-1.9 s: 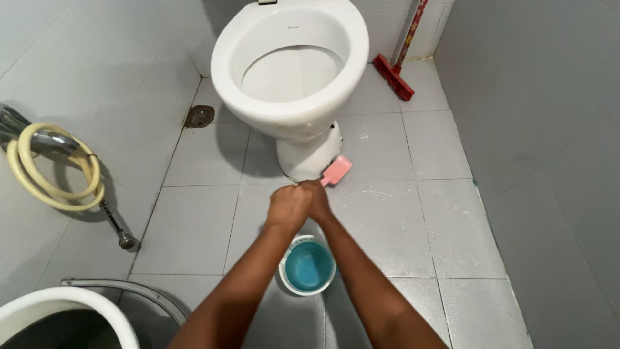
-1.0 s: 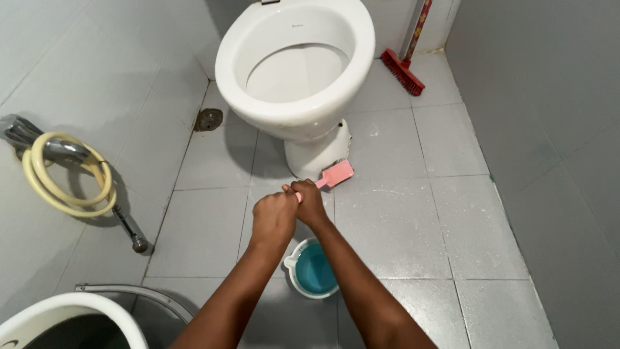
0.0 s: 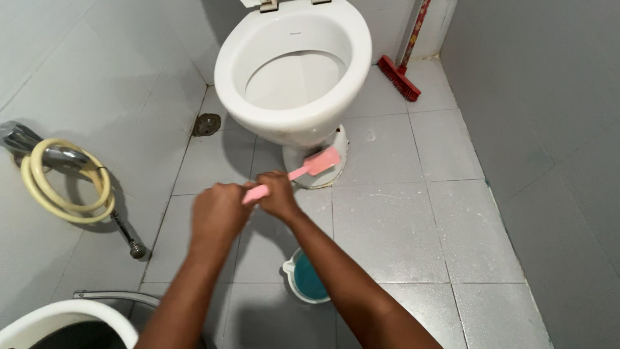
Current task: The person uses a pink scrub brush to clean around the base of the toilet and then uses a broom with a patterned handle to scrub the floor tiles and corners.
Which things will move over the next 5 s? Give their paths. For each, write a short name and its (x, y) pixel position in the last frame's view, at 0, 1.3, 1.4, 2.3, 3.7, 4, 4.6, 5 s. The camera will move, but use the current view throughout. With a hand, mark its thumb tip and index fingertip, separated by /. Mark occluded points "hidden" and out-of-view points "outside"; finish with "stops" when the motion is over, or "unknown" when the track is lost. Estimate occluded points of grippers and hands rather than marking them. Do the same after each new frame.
pink scrub brush: (314, 165) (302, 162) (299, 160) (303, 164) (310, 167) (307, 191) (325, 163) (326, 184)
left hand: (250, 196)/(247, 198) (208, 189)/(198, 186) (221, 189)/(215, 186) (230, 200)/(226, 199) (230, 200)/(222, 203) (240, 209)/(236, 209) (247, 205)/(240, 203) (257, 215)/(253, 212)
right hand: (248, 198)/(261, 193) (257, 172)/(257, 167) (261, 169)/(265, 167) (270, 175)/(273, 176) (264, 174)/(275, 175) (274, 193)/(274, 192) (280, 174)/(288, 175) (290, 193)/(295, 192)

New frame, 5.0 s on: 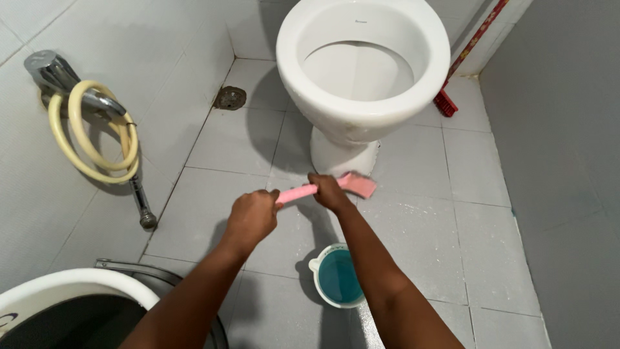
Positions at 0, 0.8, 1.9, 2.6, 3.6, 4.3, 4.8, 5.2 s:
pink scrub brush: (351, 183) (382, 176) (446, 188) (462, 219) (468, 220) (477, 210) stops
left hand: (279, 203)/(275, 198) (334, 209)/(328, 210) (381, 208)/(389, 202) (402, 226)/(408, 221) (396, 213)/(396, 210) (430, 167)/(425, 187) (430, 167)/(418, 189) (441, 171)/(434, 188)
right hand: (308, 185)/(314, 185) (330, 205)/(335, 202) (381, 198)/(397, 206) (403, 222)/(408, 212) (415, 220)/(415, 215) (423, 211)/(426, 204) (424, 211)/(431, 209) (428, 208)/(432, 208)

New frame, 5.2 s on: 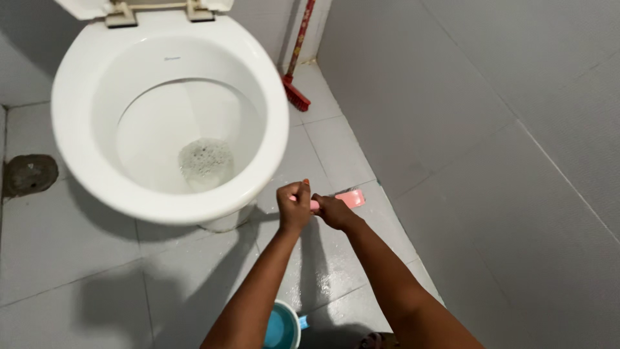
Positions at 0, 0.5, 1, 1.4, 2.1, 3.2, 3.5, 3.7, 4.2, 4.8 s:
pink scrub brush: (347, 200) (361, 201) (351, 200) (348, 191) (345, 193) (323, 146) (318, 170) (318, 175) (325, 163) (316, 144)
left hand: (305, 184)/(305, 203) (323, 165)/(318, 186) (293, 172)/(289, 193) (289, 186)/(292, 202) (308, 170)/(302, 190) (319, 173)/(307, 189) (313, 142)/(301, 163) (312, 139)/(301, 161) (320, 147)/(310, 168) (316, 162)/(309, 179)
right hand: (310, 210)/(314, 206) (324, 204)/(322, 195) (296, 205)/(303, 198) (295, 197)/(303, 201) (293, 192)/(302, 195) (294, 168)/(304, 170) (298, 157)/(287, 168) (289, 159)/(282, 168) (296, 161)/(294, 168) (287, 170)/(294, 173)

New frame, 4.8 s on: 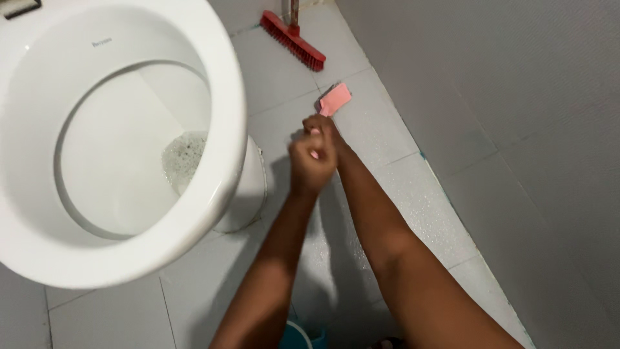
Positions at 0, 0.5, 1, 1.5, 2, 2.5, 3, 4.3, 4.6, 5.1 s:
pink scrub brush: (332, 103) (369, 133) (365, 85) (396, 154) (341, 90) (341, 138) (311, 115) (316, 90) (332, 108) (330, 85)
left hand: (328, 132)/(321, 155) (331, 104)/(326, 136) (346, 132)/(337, 153) (309, 105)/(302, 133) (357, 140)/(343, 161) (304, 111)/(291, 138) (307, 160)/(294, 185) (320, 136)/(313, 157) (322, 111)/(309, 137) (322, 122)/(309, 138)
right hand: (306, 136)/(315, 137) (316, 139)/(318, 135) (332, 132)/(341, 130) (339, 152)/(337, 150) (319, 140)/(324, 130) (289, 149)/(300, 153) (285, 162)/(293, 157) (293, 118)/(298, 127) (312, 113)/(305, 125) (296, 123)/(301, 129)

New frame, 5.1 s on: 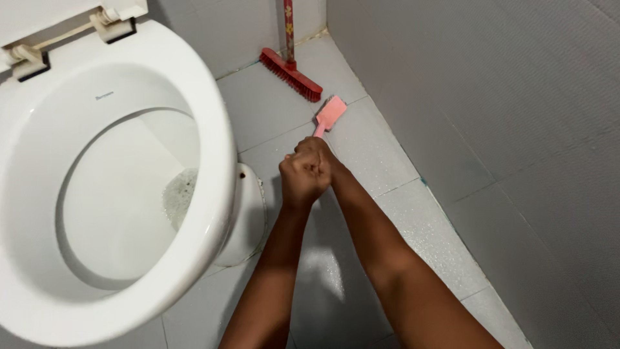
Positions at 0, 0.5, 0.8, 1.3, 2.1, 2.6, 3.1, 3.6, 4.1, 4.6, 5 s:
pink scrub brush: (328, 115) (359, 159) (360, 139) (368, 124) (335, 121) (358, 172) (334, 129) (349, 162) (353, 137) (383, 180) (365, 166)
left hand: (320, 154)/(307, 171) (322, 108)/(309, 130) (309, 124)/(295, 144) (338, 136)/(323, 149) (333, 167)/(322, 179) (326, 125)/(308, 147) (333, 158)/(323, 180) (316, 119)/(305, 151) (327, 152)/(320, 174) (288, 158)/(282, 185) (296, 180)/(290, 209)
right hand: (297, 152)/(302, 156) (297, 152)/(306, 142) (295, 150)/(305, 147) (318, 146)/(327, 149) (298, 166)/(307, 167) (297, 166)/(308, 166) (297, 164)/(307, 165) (295, 165)/(302, 161) (314, 161)/(323, 167) (312, 181)/(322, 190) (306, 188)/(321, 195)

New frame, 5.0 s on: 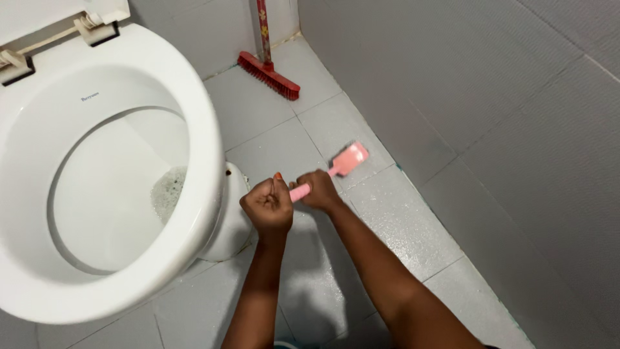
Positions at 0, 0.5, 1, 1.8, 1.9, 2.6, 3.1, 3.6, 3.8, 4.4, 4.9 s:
pink scrub brush: (345, 162) (323, 149) (283, 141) (242, 145) (259, 135) (295, 126) (320, 118) (245, 155) (257, 147) (285, 147) (305, 125)
left hand: (278, 177)/(274, 206) (272, 193)/(274, 217) (277, 185)/(276, 200) (290, 172)/(286, 197) (291, 166)/(288, 191) (291, 157)/(288, 180) (331, 157)/(325, 175) (312, 169)/(313, 189) (315, 163)/(314, 186) (273, 160)/(276, 185) (293, 156)/(287, 177)
right hand: (291, 188)/(306, 194) (279, 193)/(288, 190) (268, 186)/(266, 178) (252, 173)/(251, 180) (262, 167)/(264, 172) (274, 162)/(277, 163) (303, 160)/(306, 161) (272, 190)/(269, 195) (277, 185)/(272, 189) (271, 162)/(274, 181) (289, 166)/(293, 162)

